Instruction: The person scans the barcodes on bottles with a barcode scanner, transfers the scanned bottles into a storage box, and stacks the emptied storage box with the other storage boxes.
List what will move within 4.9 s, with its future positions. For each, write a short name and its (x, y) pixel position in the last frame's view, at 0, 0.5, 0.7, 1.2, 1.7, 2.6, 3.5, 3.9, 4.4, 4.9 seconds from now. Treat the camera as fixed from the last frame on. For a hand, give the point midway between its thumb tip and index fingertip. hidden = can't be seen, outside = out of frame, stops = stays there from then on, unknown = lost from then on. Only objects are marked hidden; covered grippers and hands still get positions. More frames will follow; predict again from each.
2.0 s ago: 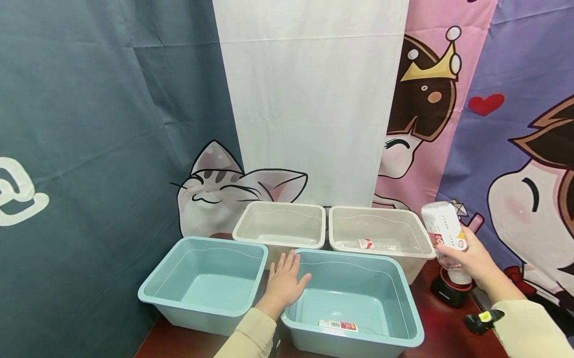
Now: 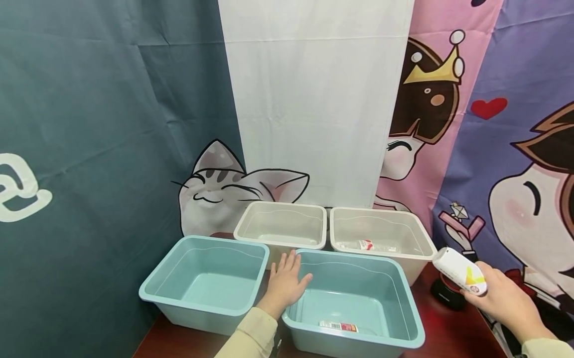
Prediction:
clear plastic bottle with white label: (466, 275) (466, 285) (466, 288) (463, 295) (461, 296) (456, 274) (445, 258) (439, 255) (430, 250) (416, 243)
right hand: (471, 286) (473, 293) (473, 296) (468, 302) (467, 302) (457, 281) (445, 262) (438, 259) (428, 253) (413, 246)

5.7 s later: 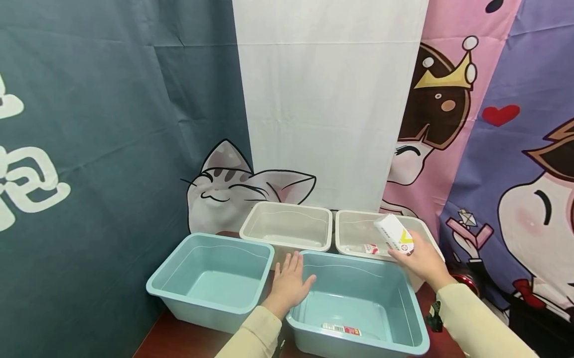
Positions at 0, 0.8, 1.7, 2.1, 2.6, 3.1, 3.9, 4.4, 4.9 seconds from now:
clear plastic bottle with white label: (400, 240) (388, 234) (369, 229) (357, 230) (347, 227) (337, 228) (322, 232) (313, 235) (305, 234)
right hand: (398, 242) (387, 239) (369, 235) (358, 235) (353, 234) (345, 234) (330, 236) (322, 238) (316, 237)

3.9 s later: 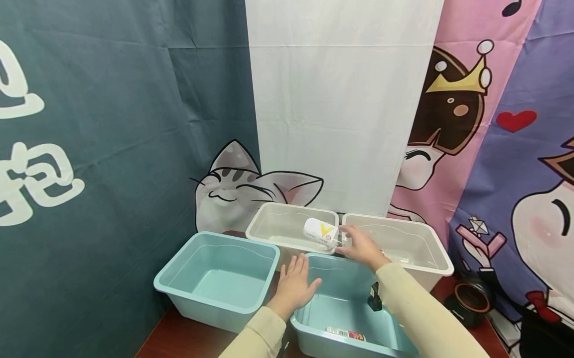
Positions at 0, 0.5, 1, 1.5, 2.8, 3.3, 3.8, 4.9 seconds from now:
clear plastic bottle with white label: (328, 235) (319, 238) (311, 236) (312, 235) (314, 245) (316, 246) (314, 244) (298, 242)
right hand: (337, 239) (329, 240) (322, 239) (325, 240) (321, 244) (321, 244) (323, 241) (322, 233)

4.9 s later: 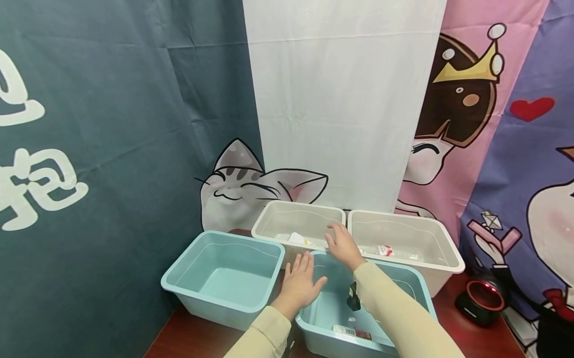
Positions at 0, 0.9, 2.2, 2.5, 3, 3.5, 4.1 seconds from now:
right hand: (327, 231) (336, 237) (340, 311) (344, 320) (353, 337) (359, 344) (355, 324)

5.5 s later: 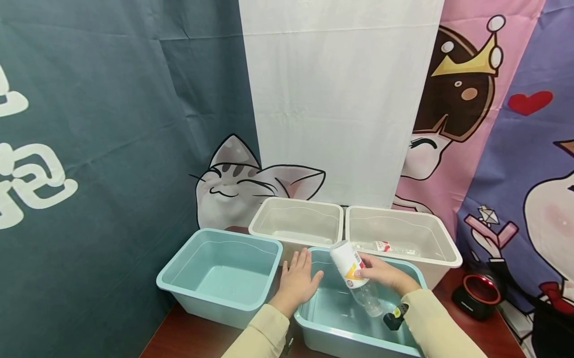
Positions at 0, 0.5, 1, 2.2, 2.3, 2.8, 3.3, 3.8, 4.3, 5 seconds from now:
clear plastic bottle with white label: (357, 278) (365, 262) (368, 256) (371, 251) (374, 250) (396, 244) (431, 248) (465, 257) (490, 269) (499, 278)
right hand: (350, 268) (359, 252) (364, 243) (369, 239) (369, 240) (393, 233) (434, 232) (463, 241) (490, 253) (499, 270)

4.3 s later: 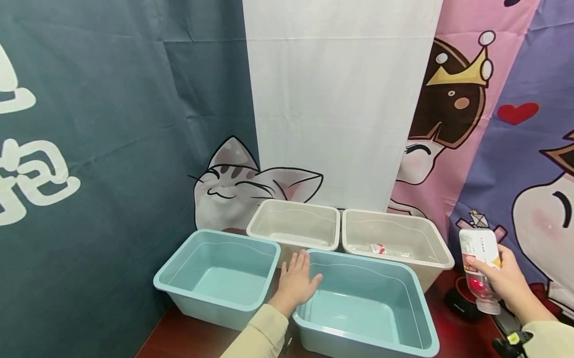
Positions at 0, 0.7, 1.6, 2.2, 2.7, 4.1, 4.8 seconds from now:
clear plastic bottle with white label: (482, 270) (489, 279) (486, 299) (482, 303) (480, 306) (476, 316) (475, 316)
right hand: (482, 255) (490, 271) (484, 293) (478, 300) (478, 303) (473, 317) (474, 318)

